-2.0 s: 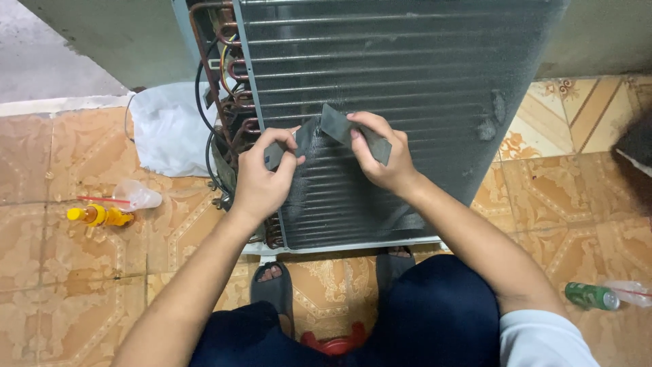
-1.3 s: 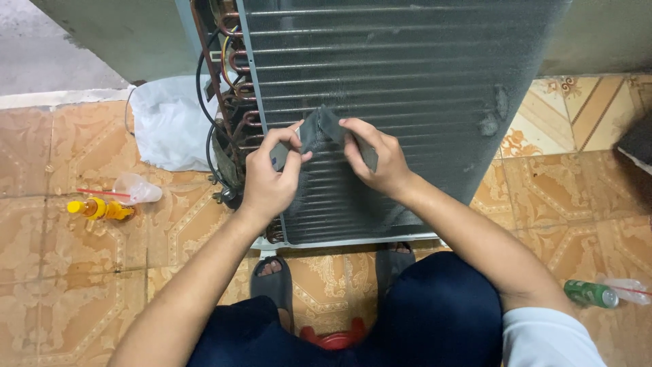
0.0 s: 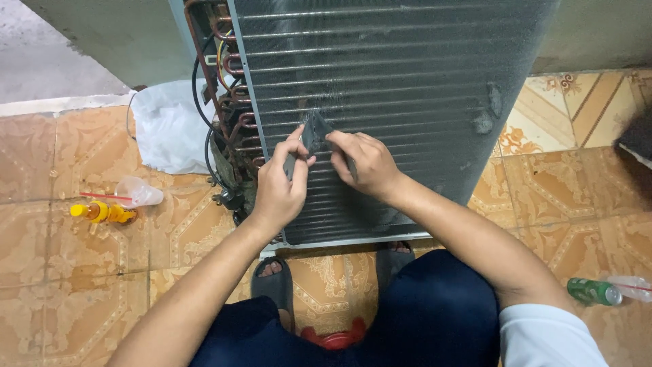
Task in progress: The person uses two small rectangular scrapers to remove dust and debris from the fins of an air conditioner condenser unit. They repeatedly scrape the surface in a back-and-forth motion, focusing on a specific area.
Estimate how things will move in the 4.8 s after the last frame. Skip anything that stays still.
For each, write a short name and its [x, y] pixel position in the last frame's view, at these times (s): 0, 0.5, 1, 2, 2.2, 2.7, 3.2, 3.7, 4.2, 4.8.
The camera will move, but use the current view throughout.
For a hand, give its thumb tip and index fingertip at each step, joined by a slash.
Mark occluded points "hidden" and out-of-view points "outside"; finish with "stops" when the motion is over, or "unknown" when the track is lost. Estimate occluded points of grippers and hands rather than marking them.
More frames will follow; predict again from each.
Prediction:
gray rectangular scraper with white label: [303, 143] [302, 146] [307, 151] [303, 150] [301, 148] [301, 144] [310, 149] [298, 142] [299, 123] [296, 129]
plain gray rectangular scraper: [335, 143] [331, 144] [333, 147] [338, 144] [350, 139] [367, 130] [379, 130] [383, 116] [378, 104] [360, 122]
left hand: [301, 157]/[306, 153] [303, 161]/[305, 161] [310, 173]/[316, 172] [305, 168]/[306, 166] [302, 164]/[303, 164] [296, 156]/[298, 162] [306, 160]/[309, 166] [294, 153]/[297, 156] [297, 137]/[297, 142] [293, 143]/[293, 148]
right hand: [331, 153]/[325, 137] [328, 156]/[327, 147] [330, 159]/[329, 151] [334, 155]/[335, 151] [347, 145]/[348, 140] [368, 134]/[366, 131] [379, 127]/[373, 118] [386, 109]/[382, 95] [387, 97]/[387, 74] [363, 121]/[360, 105]

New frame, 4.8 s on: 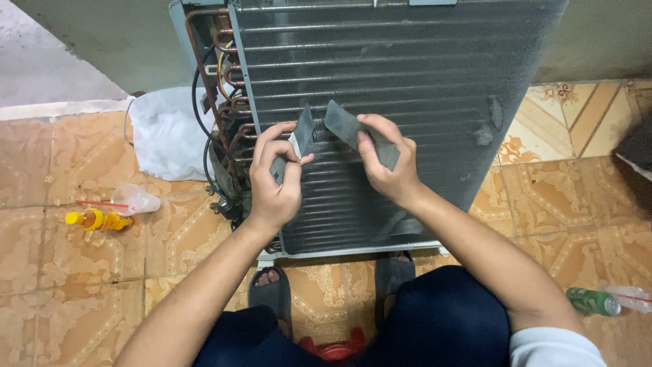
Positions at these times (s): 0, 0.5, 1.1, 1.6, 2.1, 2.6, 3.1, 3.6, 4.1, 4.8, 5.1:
plain gray rectangular scraper: [361, 135] [349, 139] [349, 142] [350, 143] [344, 147] stops
left hand: [293, 155]/[293, 161] [299, 159]/[302, 162] [306, 162]/[308, 165] [305, 161]/[307, 163] [294, 157]/[294, 160] [296, 159]/[298, 162] [301, 161]/[303, 165] [296, 159]/[298, 161] [301, 161]/[305, 160] [304, 156]/[310, 154] [302, 152]/[307, 149]
right hand: [364, 133]/[361, 118] [349, 142]/[342, 127] [347, 147]/[340, 131] [348, 148]/[341, 133] [341, 151]/[334, 139] [340, 153]/[332, 141] [336, 157]/[329, 143] [335, 156]/[331, 142] [336, 155]/[331, 145] [336, 146]/[331, 138] [336, 147]/[330, 136]

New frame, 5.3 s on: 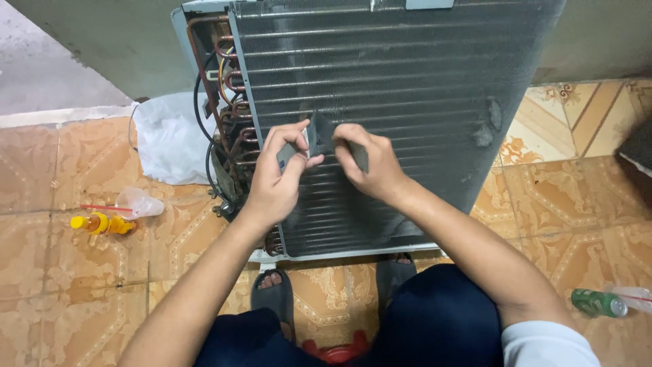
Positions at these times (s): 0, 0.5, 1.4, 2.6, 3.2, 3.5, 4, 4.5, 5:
gray rectangular scraper with white label: [302, 144] [296, 148] [301, 145] [304, 146] [292, 139] [298, 145] [302, 146] [304, 145] [291, 135]
plain gray rectangular scraper: [342, 145] [355, 138] [342, 143] [340, 144] [347, 135] [345, 140] [341, 143] [339, 144] [356, 127]
left hand: [299, 154]/[306, 149] [288, 161]/[293, 157] [295, 160]/[300, 158] [301, 162]/[308, 158] [285, 154]/[290, 147] [293, 158]/[298, 153] [298, 160]/[303, 156] [302, 162]/[309, 158] [284, 151]/[287, 143]
right hand: [339, 146]/[333, 136] [355, 139]/[352, 131] [340, 144]/[330, 129] [338, 146]/[329, 132] [349, 137]/[341, 124] [344, 141]/[336, 127] [340, 144]/[330, 129] [334, 146]/[324, 131] [361, 123]/[354, 110]

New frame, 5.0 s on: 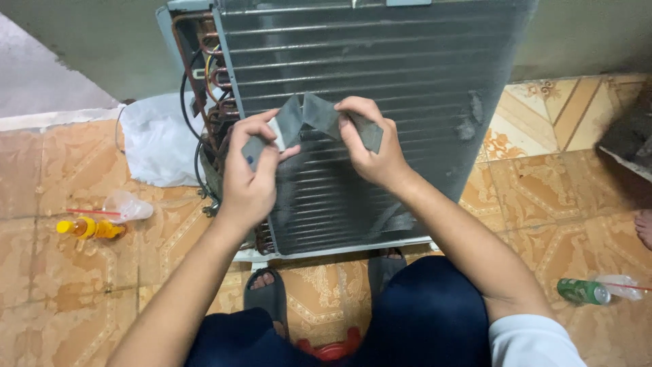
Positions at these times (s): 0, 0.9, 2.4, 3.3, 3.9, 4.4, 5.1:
gray rectangular scraper with white label: [277, 131] [282, 148] [287, 150] stops
plain gray rectangular scraper: [341, 122] [342, 135] [330, 148] [325, 152] stops
left hand: [270, 147]/[273, 139] [278, 159]/[281, 154] [282, 164]/[287, 162] [281, 165]/[286, 163] stops
right hand: [346, 119]/[339, 106] [344, 131]/[336, 119] [326, 146]/[316, 133] [325, 157]/[313, 140] [319, 164]/[310, 148] stops

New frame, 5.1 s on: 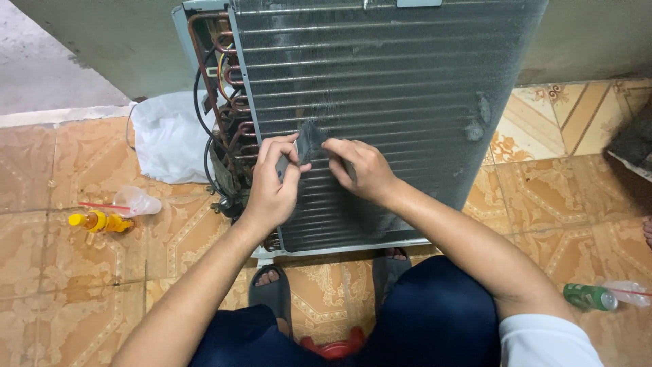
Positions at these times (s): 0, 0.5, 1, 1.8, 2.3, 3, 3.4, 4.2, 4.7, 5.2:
plain gray rectangular scraper: [332, 152] [333, 151] [333, 150] [333, 149] [334, 151] [334, 151] [332, 151] [332, 150] [338, 141] [356, 132]
left hand: [293, 164]/[298, 163] [291, 162]/[294, 162] [290, 161]/[293, 160] [290, 163]/[293, 163] [294, 169]/[298, 169] [303, 179]/[304, 182] [304, 178]/[306, 179] [303, 176]/[306, 177] [291, 164]/[292, 164] [282, 158]/[284, 158]
right hand: [330, 158]/[320, 144] [331, 158]/[322, 142] [331, 157]/[321, 141] [330, 157]/[322, 141] [331, 158]/[321, 143] [330, 158]/[323, 144] [328, 160]/[319, 147] [326, 155]/[317, 140] [336, 139]/[329, 127] [359, 127]/[354, 117]

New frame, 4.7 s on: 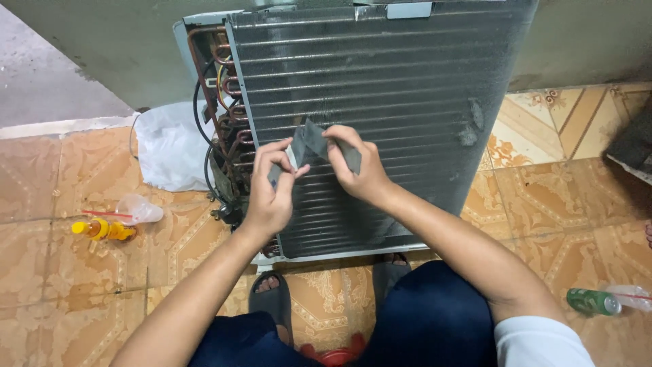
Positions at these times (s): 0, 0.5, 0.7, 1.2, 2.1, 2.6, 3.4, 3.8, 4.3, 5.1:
plain gray rectangular scraper: [333, 147] [350, 138] [346, 143] [337, 148] [332, 155] [337, 153] [344, 149] [343, 150] [336, 152] [332, 155]
right hand: [331, 146]/[324, 134] [353, 133]/[348, 123] [347, 137]/[341, 126] [338, 146]/[331, 136] [328, 163]/[318, 145] [334, 156]/[326, 142] [343, 147]/[336, 136] [343, 150]/[337, 139] [334, 152]/[328, 142] [329, 159]/[321, 145]

